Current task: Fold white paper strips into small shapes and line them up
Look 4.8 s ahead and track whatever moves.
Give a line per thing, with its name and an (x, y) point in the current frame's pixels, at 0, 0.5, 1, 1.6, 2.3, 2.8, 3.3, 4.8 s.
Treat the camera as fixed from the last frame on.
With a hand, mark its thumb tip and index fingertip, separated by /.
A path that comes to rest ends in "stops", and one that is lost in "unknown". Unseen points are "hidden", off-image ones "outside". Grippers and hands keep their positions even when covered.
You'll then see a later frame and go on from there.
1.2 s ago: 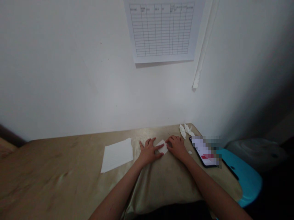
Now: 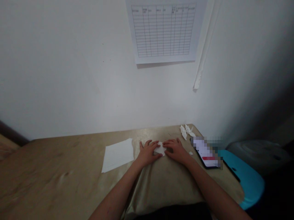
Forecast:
left hand: (162, 156)/(160, 146) (158, 157)/(159, 149) (158, 149)/(157, 150) (158, 148)/(158, 147) (158, 148)/(158, 148) stops

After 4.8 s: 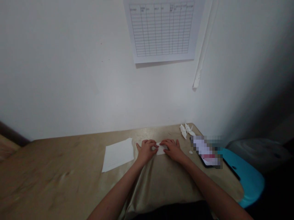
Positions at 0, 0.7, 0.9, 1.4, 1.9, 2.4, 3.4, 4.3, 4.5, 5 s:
left hand: (157, 149)/(158, 148) (155, 149)/(158, 148) (155, 150)/(158, 148) (156, 150)/(159, 146) (156, 147)/(157, 148) (159, 152)/(157, 149) (162, 159)/(157, 148) (156, 147)/(156, 147) (155, 147)/(157, 146) (157, 150)/(159, 142)
right hand: (166, 150)/(160, 145) (171, 152)/(161, 147) (171, 152)/(161, 147) (170, 150)/(162, 148) (166, 151)/(163, 149) (165, 148)/(163, 147) (164, 156)/(163, 146) (167, 147)/(164, 146) (167, 146)/(164, 146) (165, 149)/(164, 145)

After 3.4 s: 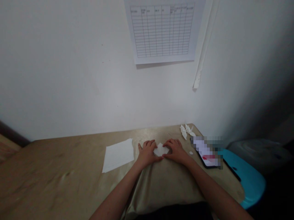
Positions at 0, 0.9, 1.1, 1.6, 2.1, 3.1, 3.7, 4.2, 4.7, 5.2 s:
small folded white paper: (161, 150) (161, 151) (161, 151) (161, 151) (162, 151) (165, 148) (165, 143) (165, 144) (163, 148) (162, 148)
left hand: (163, 160)/(158, 149) (156, 148)/(157, 148) (156, 147)/(157, 146) (158, 151)/(160, 143) (161, 155)/(161, 143) (158, 149)/(158, 140) (158, 148)/(158, 140) (159, 148)/(160, 144) (160, 150)/(161, 145) (160, 151)/(160, 145)
right hand: (164, 157)/(163, 147) (167, 148)/(164, 146) (167, 147)/(164, 146) (165, 149)/(165, 146) (166, 150)/(162, 145) (167, 145)/(167, 143) (167, 146)/(166, 147) (168, 145)/(166, 145) (168, 146)/(164, 145) (167, 147)/(165, 148)

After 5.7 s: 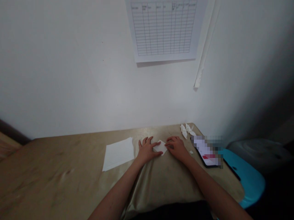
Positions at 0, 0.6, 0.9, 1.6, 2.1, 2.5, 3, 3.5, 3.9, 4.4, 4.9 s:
left hand: (162, 154)/(160, 143) (162, 157)/(160, 143) (161, 155)/(161, 145) (160, 156)/(161, 144) (160, 157)/(161, 144) (160, 157)/(161, 144) (161, 154)/(161, 146) (161, 156)/(160, 146) (161, 156)/(160, 147) (161, 156)/(160, 146) (157, 154)/(157, 151)
right hand: (168, 146)/(165, 146) (174, 148)/(165, 145) (171, 146)/(165, 146) (167, 147)/(165, 146) (166, 145)/(165, 146) (165, 144)/(164, 146) (164, 144)/(164, 145) (164, 143)/(164, 145) (164, 144)/(164, 145) (164, 144)/(164, 145) (167, 144)/(165, 145)

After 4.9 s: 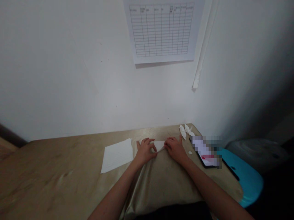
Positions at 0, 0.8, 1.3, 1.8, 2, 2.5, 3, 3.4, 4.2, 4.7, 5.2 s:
left hand: (156, 155)/(156, 152) (153, 152)/(156, 152) (154, 152)/(155, 152) (153, 154)/(155, 149) (154, 152)/(155, 149) (153, 150)/(155, 150) (153, 150)/(155, 150) (153, 149)/(156, 146) (159, 153)/(159, 149) (160, 155)/(159, 149) (161, 156)/(161, 150)

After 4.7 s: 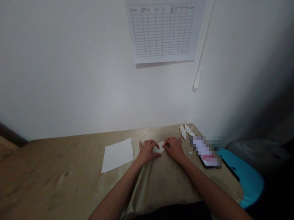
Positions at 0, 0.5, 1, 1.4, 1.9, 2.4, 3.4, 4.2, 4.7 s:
right hand: (164, 145)/(164, 146) (165, 145)/(165, 146) (165, 145)/(165, 145) (165, 144)/(164, 144) (162, 152)/(164, 143) (166, 146)/(165, 143) (167, 146)/(164, 142) (162, 154)/(164, 142) (164, 150)/(164, 142)

